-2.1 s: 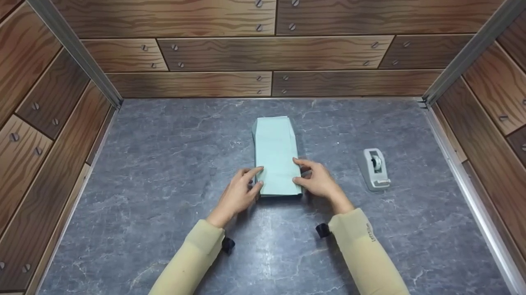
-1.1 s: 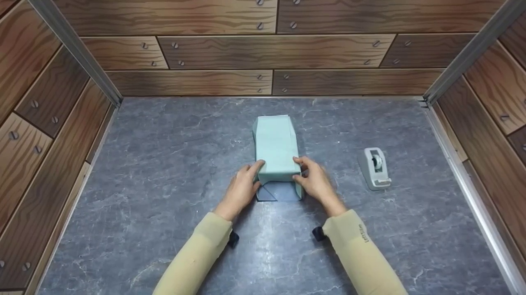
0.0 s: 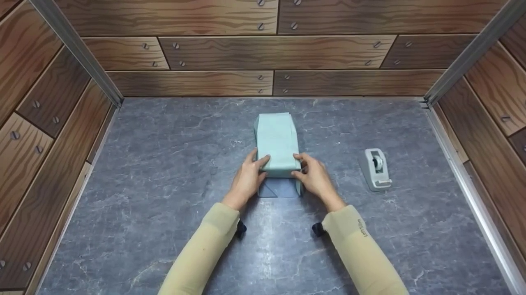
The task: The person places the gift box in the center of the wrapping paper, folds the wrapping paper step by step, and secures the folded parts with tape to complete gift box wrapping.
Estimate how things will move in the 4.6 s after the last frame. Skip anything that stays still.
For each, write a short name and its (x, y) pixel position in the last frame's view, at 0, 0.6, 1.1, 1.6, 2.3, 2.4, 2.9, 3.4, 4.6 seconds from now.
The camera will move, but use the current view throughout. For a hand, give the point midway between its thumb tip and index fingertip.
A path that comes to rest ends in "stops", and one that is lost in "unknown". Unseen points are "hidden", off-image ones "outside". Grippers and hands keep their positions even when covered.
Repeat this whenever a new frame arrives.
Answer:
right hand: (299, 167) (296, 167) (297, 166) (298, 167) (307, 178) (307, 180) (308, 187) (308, 190) (306, 186)

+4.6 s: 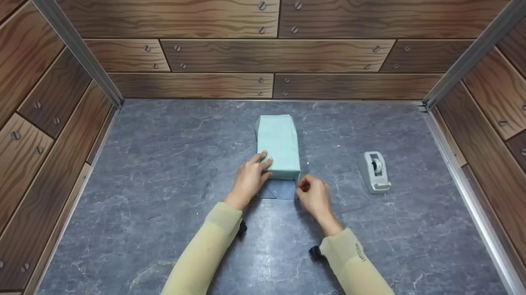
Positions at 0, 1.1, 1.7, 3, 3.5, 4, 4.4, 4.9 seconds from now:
right hand: (305, 188) (294, 188) (294, 194) (290, 194) (295, 194) (287, 212) (296, 199) (289, 208)

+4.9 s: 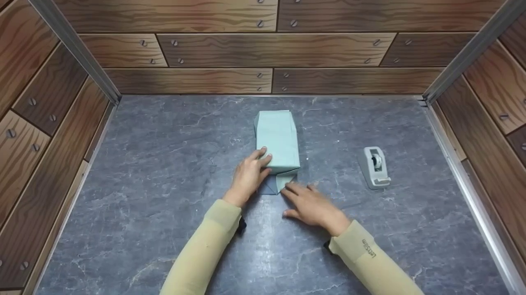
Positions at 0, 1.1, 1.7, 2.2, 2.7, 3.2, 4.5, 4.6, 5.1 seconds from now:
left hand: (279, 165) (279, 164) (279, 165) (277, 168) (265, 174) (266, 177) (259, 179) stops
right hand: (289, 204) (304, 175) (296, 166) stops

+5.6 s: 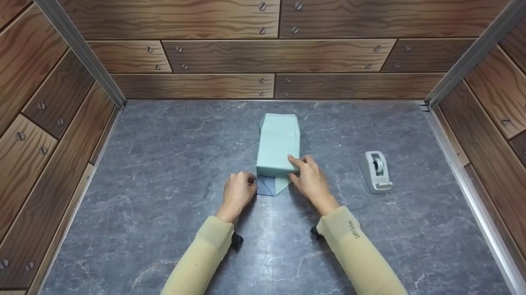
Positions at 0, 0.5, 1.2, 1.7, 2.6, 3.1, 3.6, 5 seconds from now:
left hand: (263, 183) (270, 184) (273, 184) (273, 188) (286, 193) (277, 188) (278, 192) (281, 203)

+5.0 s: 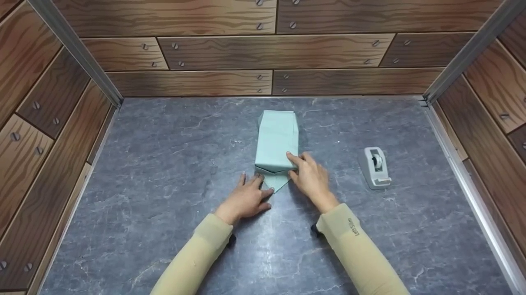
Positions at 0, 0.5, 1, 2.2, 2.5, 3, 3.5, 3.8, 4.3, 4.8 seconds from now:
left hand: (280, 200) (276, 195) (277, 200) (284, 197) (284, 193) (283, 190) (283, 185) (281, 182) (283, 182) (287, 176)

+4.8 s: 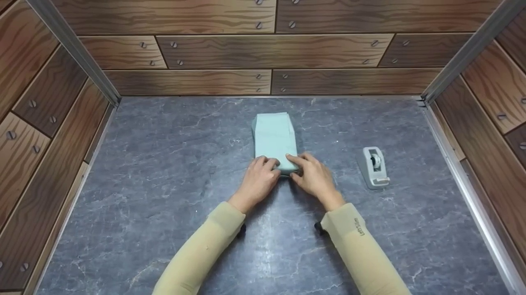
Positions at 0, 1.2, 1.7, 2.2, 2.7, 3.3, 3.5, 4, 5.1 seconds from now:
right hand: (294, 168) (293, 169) (292, 168) (292, 168) (294, 168) (344, 165) (366, 165) (385, 171) (387, 179)

